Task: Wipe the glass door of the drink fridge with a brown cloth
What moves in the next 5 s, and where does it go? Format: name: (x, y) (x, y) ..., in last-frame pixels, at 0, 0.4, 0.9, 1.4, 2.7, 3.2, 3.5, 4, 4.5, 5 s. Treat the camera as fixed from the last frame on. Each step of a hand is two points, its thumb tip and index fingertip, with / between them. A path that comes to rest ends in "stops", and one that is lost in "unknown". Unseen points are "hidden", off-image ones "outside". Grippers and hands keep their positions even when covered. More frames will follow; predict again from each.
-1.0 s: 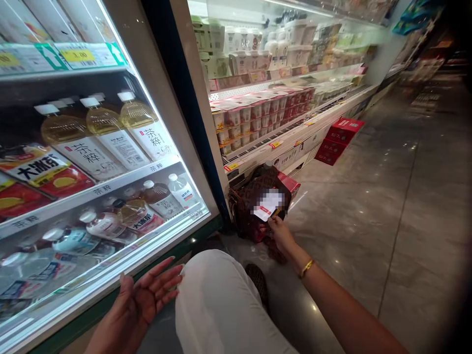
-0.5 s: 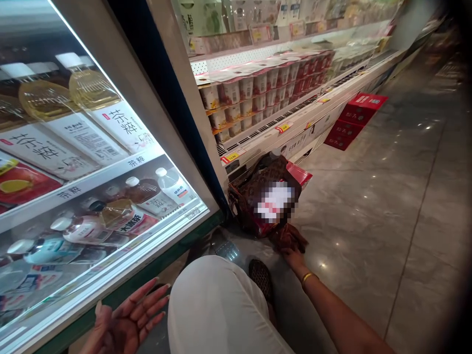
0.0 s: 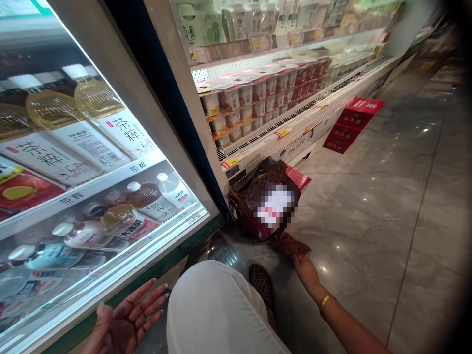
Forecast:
brown cloth: (291, 246) (281, 296) hidden hidden hidden hidden hidden hidden hidden hidden

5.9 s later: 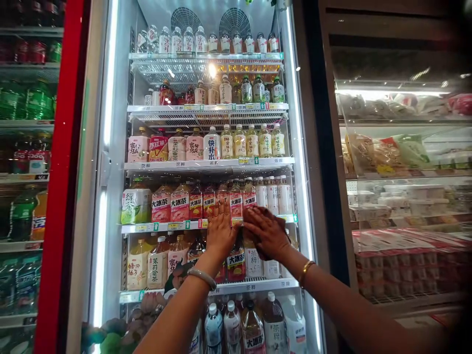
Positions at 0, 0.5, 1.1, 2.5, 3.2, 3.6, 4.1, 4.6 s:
brown cloth: (265, 230) (277, 213) (276, 213) (228, 145) (203, 94) (178, 99) (159, 88) (138, 74)
left hand: (240, 221)/(227, 202) (257, 206)/(242, 189) (246, 207)/(237, 189) (197, 144)/(196, 122) (167, 107)/(165, 85) (148, 102)/(144, 80) (140, 101)/(139, 80) (120, 78)/(116, 52)
right hand: (254, 236)/(244, 223) (262, 217)/(254, 205) (265, 215)/(255, 201) (216, 156)/(207, 141) (194, 105)/(189, 92) (167, 110)/(160, 98) (147, 101)/(139, 80) (129, 82)/(121, 68)

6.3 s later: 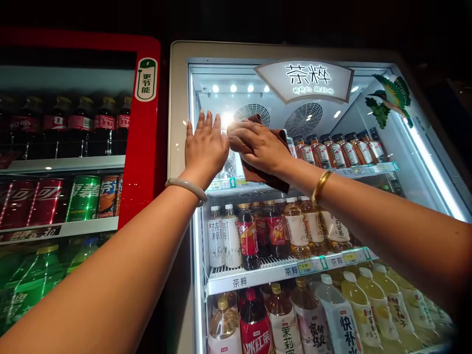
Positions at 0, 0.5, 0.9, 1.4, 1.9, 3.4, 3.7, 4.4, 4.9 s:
brown cloth: (260, 152) (264, 148) (269, 145) (284, 147) (307, 147) (316, 148) (324, 137) (317, 149) (343, 142)
left hand: (224, 135)/(219, 115) (223, 137)/(219, 117) (226, 140)/(219, 119) (263, 141)/(254, 118) (284, 148)/(276, 125) (287, 149)/(278, 128) (287, 149)/(279, 128) (292, 147)/(278, 127) (327, 137)/(315, 115)
right hand: (243, 148)/(231, 134) (245, 141)/(235, 126) (250, 140)/(241, 123) (265, 142)/(260, 127) (290, 145)/(282, 128) (299, 148)/(291, 131) (306, 131)/(303, 115) (302, 148)/(294, 131) (322, 138)/(319, 123)

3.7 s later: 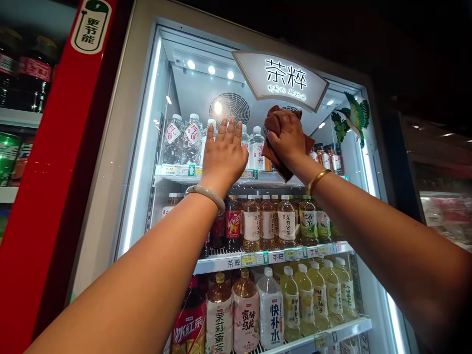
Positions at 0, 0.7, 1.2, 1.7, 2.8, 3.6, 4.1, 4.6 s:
brown cloth: (285, 142) (276, 152) (302, 150) (321, 147) (316, 158) (334, 153) (348, 163) (363, 169)
left hand: (244, 146)/(242, 123) (248, 145)/(242, 122) (286, 142)/(280, 118) (300, 153)/(299, 129) (302, 155)/(298, 131) (307, 157)/(313, 132) (324, 168)/(326, 145) (344, 177)/(347, 153)
right hand: (270, 132)/(270, 115) (263, 148)/(258, 130) (284, 142)/(284, 127) (306, 139)/(306, 123) (302, 157)/(299, 140) (317, 147)/(318, 131) (330, 157)/(330, 140) (346, 166)/(346, 148)

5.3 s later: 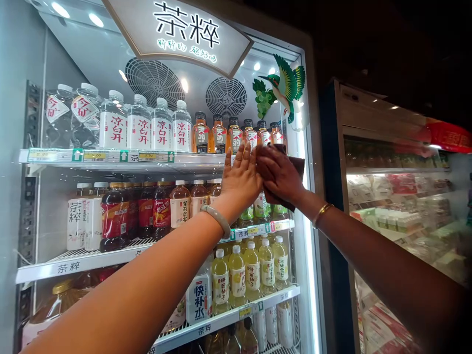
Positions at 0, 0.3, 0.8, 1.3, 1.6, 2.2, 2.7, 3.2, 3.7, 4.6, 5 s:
brown cloth: (280, 176) (289, 171) (273, 172) (243, 174) (230, 192) (199, 195) (161, 204) (96, 208) (88, 227) (69, 256) (83, 279)
left hand: (259, 174)/(256, 149) (255, 182)/(255, 154) (228, 189)/(228, 160) (198, 191)/(197, 161) (179, 194)/(177, 164) (141, 204)/(142, 172) (113, 223)/(96, 180) (98, 205)/(97, 167) (98, 227)/(100, 191) (88, 269)/(87, 235) (99, 285)/(95, 256)
right hand: (265, 177)/(261, 157) (274, 168)/(275, 147) (256, 172)/(254, 149) (227, 172)/(223, 150) (217, 203)/(204, 187) (184, 200)/(171, 181) (146, 209)/(133, 180) (113, 206)/(90, 177) (124, 198)/(112, 181) (119, 229)/(105, 200) (123, 253)/(104, 226)

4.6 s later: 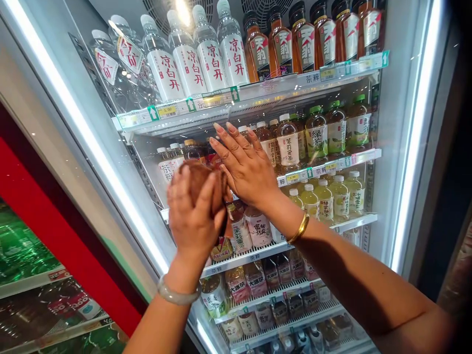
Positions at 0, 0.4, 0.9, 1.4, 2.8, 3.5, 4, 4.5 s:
brown cloth: (201, 192) (219, 207) (230, 214) (226, 220) (306, 202) (298, 195) (310, 188) (382, 179)
left hand: (213, 202)/(208, 172) (225, 212)/(226, 187) (240, 221)/(237, 200) (244, 225)/(240, 207) (303, 208)/(318, 184) (306, 198)/(308, 174) (321, 193)/(315, 171) (426, 211)/(377, 171)
right hand: (225, 167)/(208, 139) (235, 188)/(220, 162) (245, 199)/(230, 181) (250, 204)/(236, 187) (331, 182)/(329, 162) (340, 188)/(334, 171) (357, 193)/(355, 174) (362, 198)/(364, 177)

